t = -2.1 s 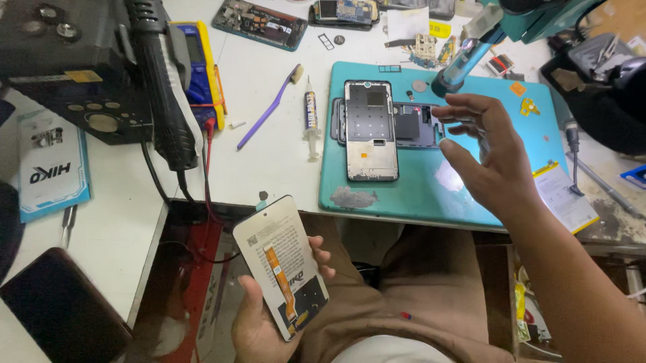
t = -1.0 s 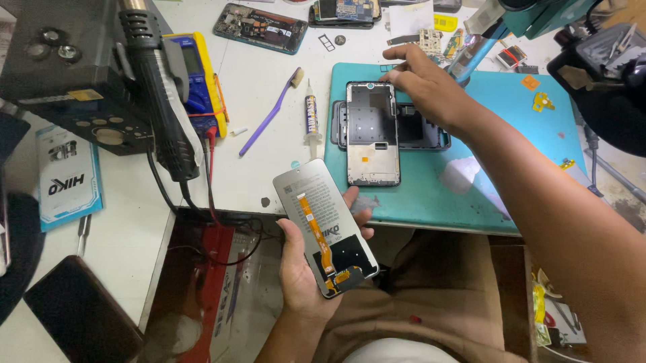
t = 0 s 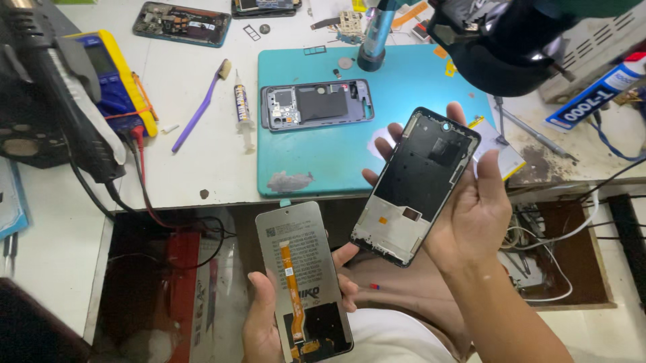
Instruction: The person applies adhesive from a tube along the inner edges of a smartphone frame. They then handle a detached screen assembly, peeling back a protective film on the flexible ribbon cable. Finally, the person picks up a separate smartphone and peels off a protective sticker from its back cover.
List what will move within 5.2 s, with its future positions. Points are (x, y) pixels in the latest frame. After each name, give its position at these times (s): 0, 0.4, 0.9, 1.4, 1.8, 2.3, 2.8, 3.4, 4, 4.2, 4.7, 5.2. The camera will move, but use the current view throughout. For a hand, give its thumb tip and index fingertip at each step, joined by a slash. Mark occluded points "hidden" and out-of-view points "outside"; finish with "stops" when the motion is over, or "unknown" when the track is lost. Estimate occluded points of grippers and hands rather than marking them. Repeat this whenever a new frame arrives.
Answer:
replacement phone screen with ribbon cable: (304, 282) (298, 271) (236, 219) (337, 207) (361, 171) (351, 165) (344, 184) (255, 150) (379, 232) (390, 232) (400, 233) (330, 247)
black and silver phone midframe: (416, 187) (490, 228) (521, 271) (523, 301) (394, 297) (393, 282) (375, 279) (430, 264) (480, 233) (469, 233) (463, 235) (448, 242)
left hand: (251, 268)/(319, 240) (263, 268)/(330, 243) (280, 293)/(215, 160) (335, 284)/(319, 141) (356, 247)/(343, 77) (356, 241)/(317, 69) (363, 243)/(301, 67) (311, 234)/(207, 85) (387, 298)/(363, 181) (395, 297)/(378, 184) (403, 293)/(390, 183) (325, 200)/(326, 207)
right hand: (502, 148)/(451, 107) (571, 208)/(534, 149) (560, 232)/(531, 221) (575, 273)/(499, 203) outside/(357, 250) (422, 342)/(366, 182) (402, 327)/(343, 176) (476, 312)/(439, 158) (526, 260)/(520, 175) (502, 262)/(508, 179) (485, 265)/(494, 181) (491, 292)/(482, 198)

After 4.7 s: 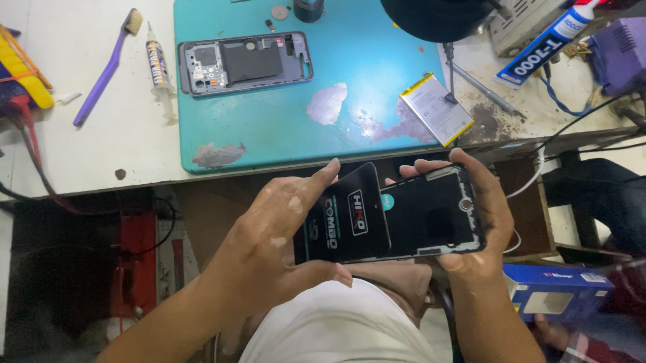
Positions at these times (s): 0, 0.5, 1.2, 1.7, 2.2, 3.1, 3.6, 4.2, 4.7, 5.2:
replacement phone screen with ribbon cable: (345, 220) (286, 223) (387, 214) (392, 205) (383, 207) (382, 207) (383, 206) (384, 207) (385, 207) (401, 206)
black and silver phone midframe: (416, 215) (426, 220) (442, 211) (422, 234) (407, 235) hidden hidden hidden hidden hidden
left hand: (352, 284)/(331, 161) (274, 173)/(278, 180) (380, 280)/(371, 154) (387, 269)/(386, 140) (382, 275)/(380, 139) (381, 272)/(383, 149) (380, 272)/(382, 150) (379, 271)/(382, 150) (381, 270)/(381, 151) (367, 232)/(336, 144)
right hand: (438, 251)/(451, 148) (445, 278)/(438, 168) (438, 253)/(432, 160) (427, 233)/(426, 159) (418, 230)/(420, 157) (413, 229)/(417, 160) (413, 227)/(417, 160) (414, 227)/(418, 160) (416, 229)/(423, 161) (438, 234)/(447, 160)

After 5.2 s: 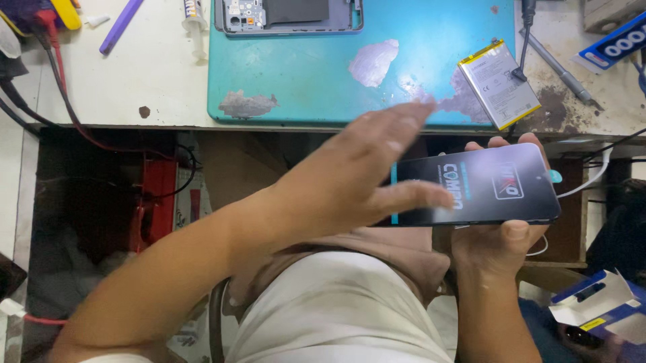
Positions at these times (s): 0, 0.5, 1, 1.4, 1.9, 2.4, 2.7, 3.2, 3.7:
replacement phone screen with ribbon cable: (464, 188) (469, 202) (476, 211) (475, 208) (469, 218) (461, 216) (431, 201) (404, 203) (393, 202)
left hand: (433, 207)/(416, 106) (372, 184)/(388, 202) (386, 192)/(401, 204) (385, 192)/(401, 204) (381, 197)/(392, 211) (384, 200)/(395, 211) (363, 199)/(371, 190) (348, 202)/(347, 192) (340, 203)/(340, 190)
right hand: (511, 223)/(525, 146) (536, 250)/(541, 164) (545, 261)/(551, 175) (545, 259)/(549, 172) (520, 266)/(551, 177) (518, 277)/(540, 165) (567, 249)/(517, 170) (471, 220)/(462, 200) (453, 209)/(446, 198)

